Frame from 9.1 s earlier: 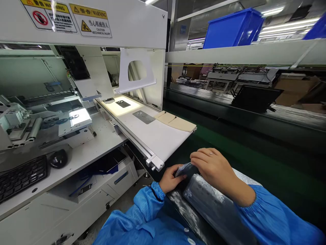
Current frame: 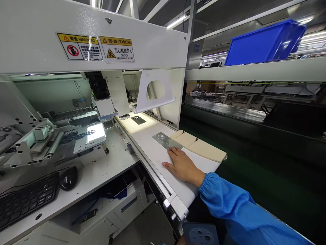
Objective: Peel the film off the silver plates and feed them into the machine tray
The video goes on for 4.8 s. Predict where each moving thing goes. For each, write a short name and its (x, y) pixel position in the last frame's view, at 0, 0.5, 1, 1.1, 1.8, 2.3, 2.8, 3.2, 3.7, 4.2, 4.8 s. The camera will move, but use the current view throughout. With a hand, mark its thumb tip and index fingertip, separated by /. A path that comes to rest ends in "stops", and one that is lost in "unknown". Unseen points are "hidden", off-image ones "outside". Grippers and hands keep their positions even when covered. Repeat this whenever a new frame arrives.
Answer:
stack of film-covered silver plates: hidden (203, 242) outside outside outside outside outside outside (211, 242) (211, 240) (210, 237)
silver plate with camera holes: hidden hidden hidden hidden outside outside outside (236, 205) (180, 159) (176, 154) (176, 150)
right hand: (162, 161)/(168, 150) (202, 197)/(196, 174) outside outside outside outside outside (241, 224)/(237, 200) (185, 170)/(187, 156) (176, 181)/(178, 163) (173, 174)/(177, 158)

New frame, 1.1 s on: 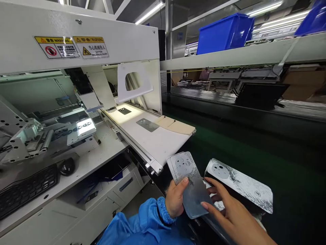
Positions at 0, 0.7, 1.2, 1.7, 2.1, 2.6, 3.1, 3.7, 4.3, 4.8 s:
stack of film-covered silver plates: (190, 185) (194, 184) (195, 197) (191, 196) (182, 190) (178, 181) (179, 181) (180, 181) (181, 181) (179, 185)
silver plate with camera holes: hidden (199, 180) (202, 183) (205, 178) (187, 151) (158, 134) (154, 130) (154, 128) stops
left hand: (187, 177)/(191, 173) (197, 180)/(199, 174) (196, 186)/(197, 176) (184, 184)/(188, 180) (181, 192)/(191, 191) (176, 190)/(187, 192) (176, 191)/(187, 189) (177, 192)/(183, 187) stops
right hand: (202, 195)/(202, 178) (201, 201)/(205, 183) (207, 198)/(210, 181) (212, 196)/(213, 178) (192, 163)/(194, 153) (163, 142)/(165, 133) (155, 150)/(159, 139) (153, 146)/(158, 135) (152, 145)/(158, 135) (171, 164)/(169, 150)

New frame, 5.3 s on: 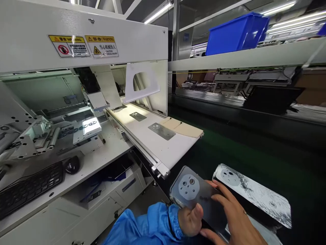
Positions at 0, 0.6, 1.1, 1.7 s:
stack of film-covered silver plates: (199, 197) (251, 182) (244, 187) (245, 188)
left hand: (203, 206)/(219, 194) (210, 216)/(200, 182) (212, 218)/(204, 191) (208, 214)/(202, 190)

